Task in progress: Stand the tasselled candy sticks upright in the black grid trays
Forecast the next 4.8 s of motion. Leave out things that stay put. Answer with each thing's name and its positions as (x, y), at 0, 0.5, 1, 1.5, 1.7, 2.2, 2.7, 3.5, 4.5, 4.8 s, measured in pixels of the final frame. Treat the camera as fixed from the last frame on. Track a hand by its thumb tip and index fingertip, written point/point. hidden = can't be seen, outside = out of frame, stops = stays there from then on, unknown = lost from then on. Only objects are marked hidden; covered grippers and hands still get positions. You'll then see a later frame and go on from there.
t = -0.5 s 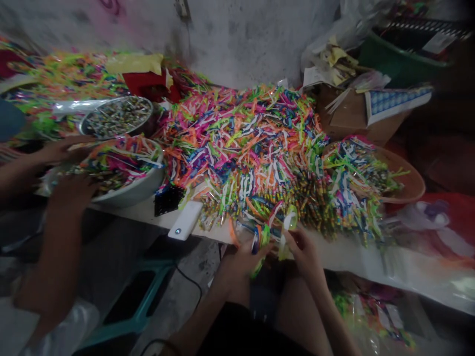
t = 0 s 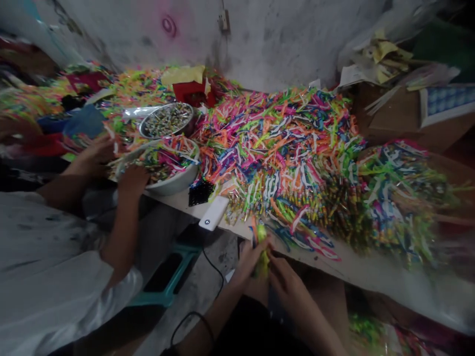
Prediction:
bundle of coloured tassels: (260, 248) (241, 252) (240, 251) (235, 251) (231, 255) (227, 254) (232, 240) (254, 229) stops
left hand: (264, 238)/(263, 239) (249, 240)/(248, 240) (242, 237)/(247, 239) (243, 244)/(241, 239) (238, 246)/(236, 241) (234, 245)/(232, 240) (238, 233)/(236, 229) (258, 229)/(256, 215) (263, 228)/(261, 217) (262, 227)/(261, 216)
right hand: (273, 274)/(268, 254) (258, 241)/(258, 244) (249, 253)/(251, 259) (264, 224)/(261, 221) (263, 224)/(259, 221) (281, 181)/(276, 175) (242, 202)/(241, 199) (253, 200)/(253, 196) (253, 201)/(253, 197) (246, 201)/(248, 201)

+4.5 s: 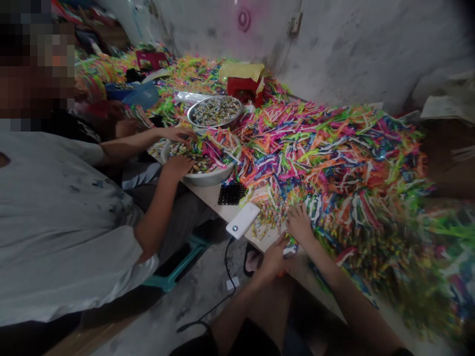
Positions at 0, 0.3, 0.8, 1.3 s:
right hand: (287, 219)/(287, 214) (281, 217)/(281, 217) (279, 222)/(278, 221) (283, 205)/(282, 209)

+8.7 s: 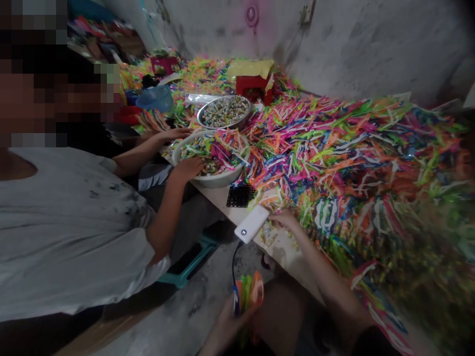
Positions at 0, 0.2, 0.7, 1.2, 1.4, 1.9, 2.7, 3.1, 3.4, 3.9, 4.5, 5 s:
bundle of coloured tassels: (249, 294) (247, 293) (255, 294) (251, 293) (250, 293) (274, 312) outside outside outside outside (339, 329) (342, 339)
bunch of tasselled candy sticks: hidden (296, 221) (306, 218) stops

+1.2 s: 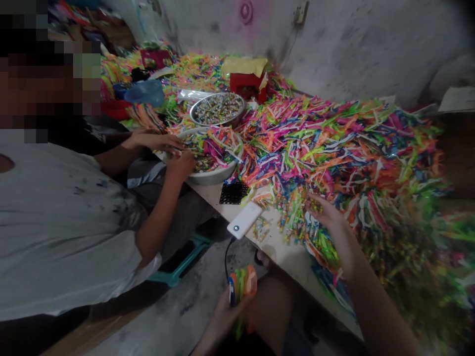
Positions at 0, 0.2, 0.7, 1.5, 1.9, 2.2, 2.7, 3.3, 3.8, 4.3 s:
bundle of coloured tassels: (243, 287) (241, 287) (263, 302) (336, 352) outside outside outside (323, 315) (326, 324) (330, 315)
right hand: (307, 198)/(310, 193) (308, 194)/(310, 191) (299, 211)/(303, 209) outside/(377, 349) outside outside outside outside (386, 348)/(371, 333) (390, 353)/(385, 345)

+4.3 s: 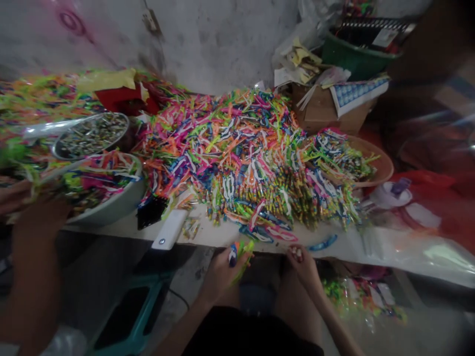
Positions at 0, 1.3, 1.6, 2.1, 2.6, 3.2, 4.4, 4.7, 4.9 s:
bundle of coloured tassels: (240, 254) (230, 262) (226, 262) (220, 263) (214, 263) (259, 259) (252, 278) (254, 273) (255, 273)
handful of white-tipped candy sticks: (296, 254) (299, 226) (301, 224) (307, 205) (313, 183) (297, 253) (293, 281) (290, 274) (289, 276)
blue-tasselled candy stick: (318, 246) (298, 205) (306, 203) hidden hidden hidden hidden hidden hidden
left hand: (247, 252)/(246, 254) (237, 260)/(236, 260) unknown
right hand: (289, 250)/(292, 247) (295, 227)/(294, 220) (299, 223)/(296, 217) (263, 165)/(267, 166) (302, 186)/(307, 185) (285, 259)/(282, 249) (283, 285)/(287, 289) (282, 280)/(288, 285) (279, 279)/(285, 283)

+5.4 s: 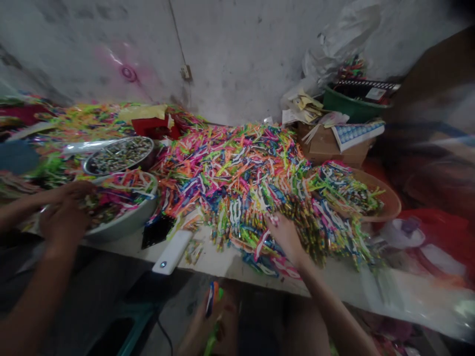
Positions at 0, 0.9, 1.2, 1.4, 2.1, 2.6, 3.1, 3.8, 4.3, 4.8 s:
bundle of coloured tassels: (215, 307) (248, 304) (250, 312) (254, 315) (251, 311) (232, 279) (238, 301) (260, 296) (264, 310) (258, 317)
handful of white-tipped candy sticks: (273, 222) (284, 291) (281, 303) (280, 307) (284, 316) (331, 258) (329, 212) (301, 291) (299, 305) (296, 310)
left hand: (227, 293)/(225, 294) (250, 295)/(260, 285) (253, 299)/(262, 293) (257, 300)/(266, 293) (255, 306)/(267, 300) (244, 280)/(247, 268) (242, 298)/(246, 290) (263, 297)/(274, 280) (268, 296)/(282, 285) (269, 309)/(281, 302)
right hand: (267, 218)/(269, 222) (270, 292)/(271, 290) (270, 306)/(273, 312) (274, 310)/(270, 311) (271, 322)/(273, 321) (320, 253)/(321, 258) (322, 206)/(326, 207) (286, 298)/(286, 287) (292, 308)/(282, 296) (287, 316)/(281, 315)

